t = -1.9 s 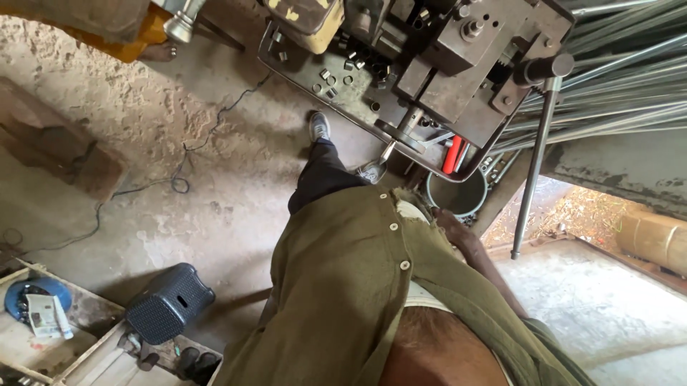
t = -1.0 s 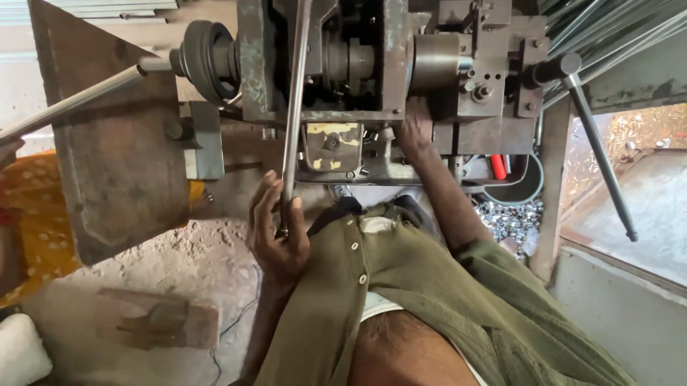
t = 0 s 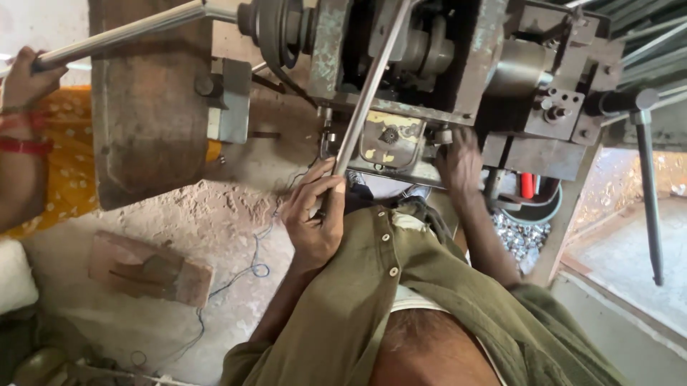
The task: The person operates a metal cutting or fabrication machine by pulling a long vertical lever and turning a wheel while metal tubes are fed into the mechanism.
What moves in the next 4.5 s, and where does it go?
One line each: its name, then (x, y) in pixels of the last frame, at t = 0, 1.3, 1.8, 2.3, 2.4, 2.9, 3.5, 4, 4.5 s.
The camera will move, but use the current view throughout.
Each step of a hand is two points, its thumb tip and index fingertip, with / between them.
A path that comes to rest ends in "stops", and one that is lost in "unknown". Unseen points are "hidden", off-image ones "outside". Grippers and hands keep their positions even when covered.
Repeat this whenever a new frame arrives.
long steel lever: (371, 86) (242, 98) (240, 96) (235, 112) (235, 112) (232, 117) (239, 113) (231, 112) (232, 115)
black handwheel: (492, 203) (500, 198) (497, 194) (509, 189) (502, 192) (498, 193) (502, 194) (499, 189) (506, 187)
left hand: (340, 185)/(335, 175) (209, 219)/(189, 195) (214, 219)/(190, 205) (207, 204)/(178, 205) (204, 202)/(177, 203) (206, 196)/(186, 193) (214, 191)/(202, 185) (202, 189)/(193, 185) (203, 186)/(190, 185)
right hand: (439, 149)/(449, 131) (458, 204)/(452, 193) (459, 201)/(455, 196) (468, 210)/(458, 207) (486, 218)/(475, 219) (471, 215)/(461, 219) (507, 214)/(500, 216) (467, 211)/(459, 209) (530, 205)/(490, 208)

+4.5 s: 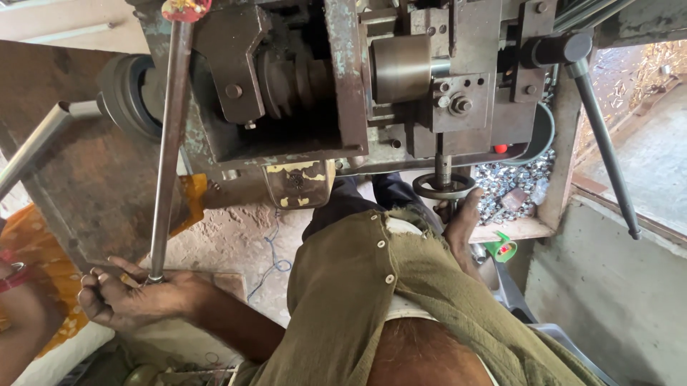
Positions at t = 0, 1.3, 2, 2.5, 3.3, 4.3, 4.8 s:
long steel lever: (170, 148) (178, 143) (185, 144) (203, 149) (194, 150) (180, 146) (180, 147)
left hand: (103, 278)/(90, 281) (116, 293)/(98, 289) (116, 289)/(107, 284) (165, 278)/(141, 288) (131, 298)/(126, 286) (114, 286)/(109, 281) (116, 287)/(110, 282)
right hand: (482, 192)/(447, 196) (510, 186)/(470, 197) (461, 196)/(454, 199) (453, 190)/(455, 182) (420, 192)/(419, 188) (497, 186)/(464, 194) (504, 181)/(474, 202)

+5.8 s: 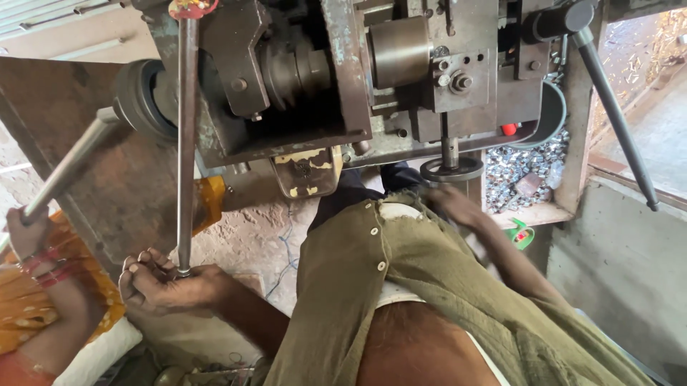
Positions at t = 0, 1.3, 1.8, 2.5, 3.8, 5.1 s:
long steel lever: (187, 143) (215, 139) (222, 143) (190, 148) (182, 139) (192, 148)
left hand: (136, 276)/(135, 262) (182, 266)/(178, 262) (180, 254)/(177, 254) (122, 273)/(116, 270) (125, 275)/(127, 270) (157, 278)/(155, 266)
right hand: (440, 192)/(430, 194) (430, 178)/(431, 177) (431, 173)/(426, 170) (466, 184)/(463, 187) (502, 165)/(475, 191) (439, 181)/(429, 173)

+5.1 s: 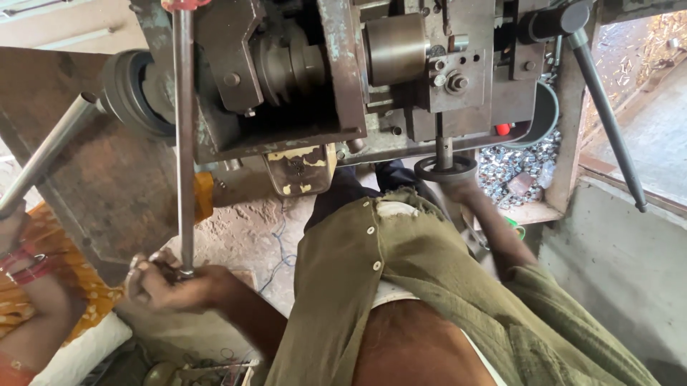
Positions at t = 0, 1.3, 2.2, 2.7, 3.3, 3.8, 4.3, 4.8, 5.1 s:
long steel lever: (185, 139) (190, 142) (172, 147) (172, 143) (172, 141) (173, 140) (175, 140) (195, 141) (200, 143)
left hand: (149, 271)/(147, 260) (169, 254)/(165, 259) (122, 271)/(116, 270) (121, 271)/(117, 269) (118, 271)/(116, 266) (121, 272)/(118, 266) (142, 257)/(122, 262) (176, 262)/(179, 258) (179, 270)/(185, 263)
right hand: (434, 177)/(424, 168) (418, 176)/(412, 170) (429, 186)/(428, 179) (487, 169)/(456, 181) (498, 167)/(470, 192) (471, 169)/(456, 187) (451, 193)/(437, 190) (433, 173)/(423, 166) (418, 172)/(421, 164)

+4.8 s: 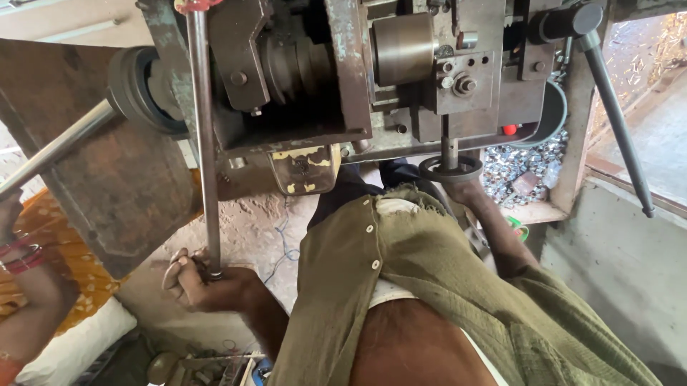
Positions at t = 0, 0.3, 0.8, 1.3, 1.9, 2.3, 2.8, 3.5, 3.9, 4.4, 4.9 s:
long steel lever: (206, 143) (211, 145) (186, 143) (183, 146) (182, 142) (183, 141) (185, 149) (199, 144) (183, 144) stops
left hand: (187, 263)/(190, 259) (190, 270)/(195, 263) (139, 276)/(140, 265) (135, 272)/(130, 269) (133, 271)/(129, 268) (132, 271)/(131, 266) (134, 277)/(133, 267) (161, 270)/(162, 263) (131, 274)/(131, 268) stops
right hand: (440, 176)/(430, 168) (425, 174)/(427, 166) (421, 188)/(422, 179) (436, 188)/(430, 186) (502, 169)/(472, 191) (504, 166)/(476, 191) (429, 183)/(433, 180) (452, 174)/(444, 169) (446, 190)/(442, 188) (466, 178)/(451, 190) (500, 168)/(472, 192)

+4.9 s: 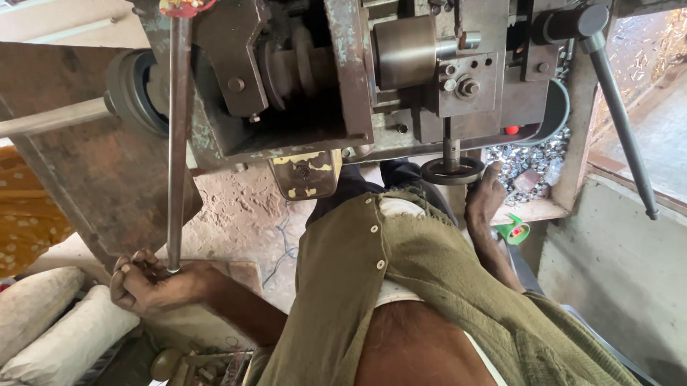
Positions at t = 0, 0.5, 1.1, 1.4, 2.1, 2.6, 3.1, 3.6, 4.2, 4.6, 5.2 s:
left hand: (126, 272)/(125, 270) (127, 273)/(127, 268) (158, 263)/(140, 272) (155, 269)/(146, 270) (123, 275)/(125, 268) (125, 274)/(126, 268) (130, 273)/(129, 268) (131, 281)/(135, 265) (126, 275)/(125, 273) stops
right hand: (501, 165)/(472, 190) (446, 177)/(443, 179) (431, 178)/(430, 174) (432, 176)/(431, 173) (478, 171)/(455, 181) (502, 166)/(471, 189) (463, 176)/(453, 187) (450, 193)/(443, 191) (442, 190)/(438, 190) (444, 180)/(445, 175) (503, 165)/(469, 183)

